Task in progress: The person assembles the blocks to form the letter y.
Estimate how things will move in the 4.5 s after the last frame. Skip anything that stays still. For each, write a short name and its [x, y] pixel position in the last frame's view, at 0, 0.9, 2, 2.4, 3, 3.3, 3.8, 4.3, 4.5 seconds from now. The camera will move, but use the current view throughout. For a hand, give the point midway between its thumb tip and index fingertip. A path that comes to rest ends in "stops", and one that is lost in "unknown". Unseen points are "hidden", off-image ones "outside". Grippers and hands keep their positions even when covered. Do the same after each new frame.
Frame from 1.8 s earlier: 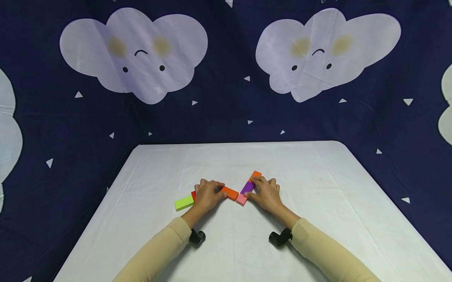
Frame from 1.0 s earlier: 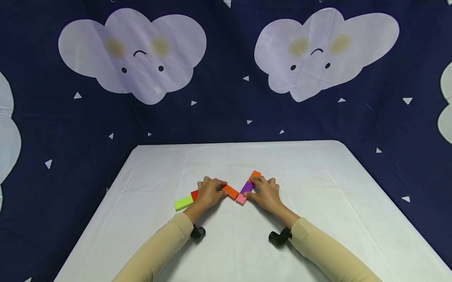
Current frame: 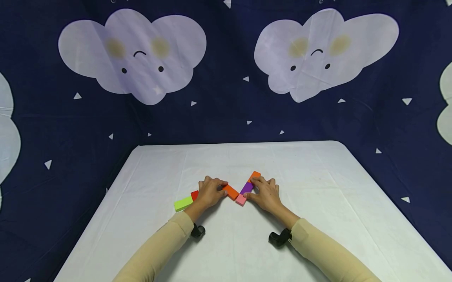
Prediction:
purple block: hidden [205, 196] [205, 192] [205, 190] [212, 177] [214, 176] [217, 178] stops
left hand: [228, 188] [209, 182] [207, 193] [208, 189] [213, 177] [216, 174] stops

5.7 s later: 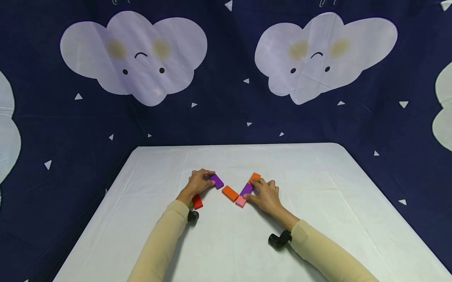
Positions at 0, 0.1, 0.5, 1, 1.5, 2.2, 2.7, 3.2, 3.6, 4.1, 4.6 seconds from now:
left hand: [215, 178] [215, 178] [217, 179] [217, 180] [218, 180] [215, 176] [204, 178] [198, 193] [197, 198] stops

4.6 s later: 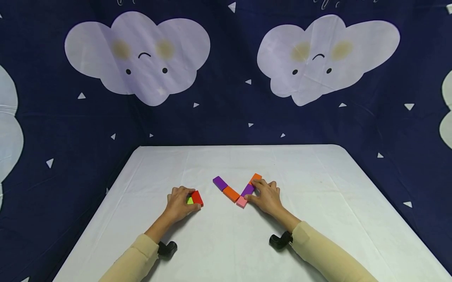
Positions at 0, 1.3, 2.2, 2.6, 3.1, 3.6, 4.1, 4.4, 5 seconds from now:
red block: [198, 198] [229, 211] [234, 216] [234, 216] [233, 216] [234, 215] [234, 215] stops
left hand: [198, 199] [231, 212] [235, 216] [232, 212] [234, 215] stops

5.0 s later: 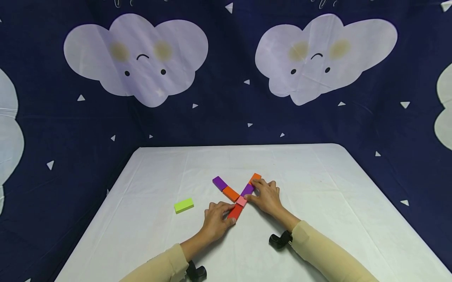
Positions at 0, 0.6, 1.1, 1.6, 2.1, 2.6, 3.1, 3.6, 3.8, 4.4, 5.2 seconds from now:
lime green block: [184, 206] [184, 206] [184, 206] [184, 206] [184, 206] [184, 206] [184, 205] [184, 205] [184, 205] [191, 208] [211, 224]
left hand: [236, 213] [236, 212] [237, 212] [229, 207] [204, 198] [185, 202] [182, 205] [181, 207] [181, 206] [189, 210] [211, 228]

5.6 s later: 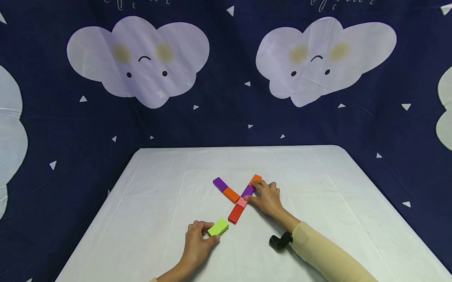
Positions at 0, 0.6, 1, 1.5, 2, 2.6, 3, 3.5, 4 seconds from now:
left hand: [218, 232] [220, 232] [214, 222] [216, 224] [220, 228] [222, 230] stops

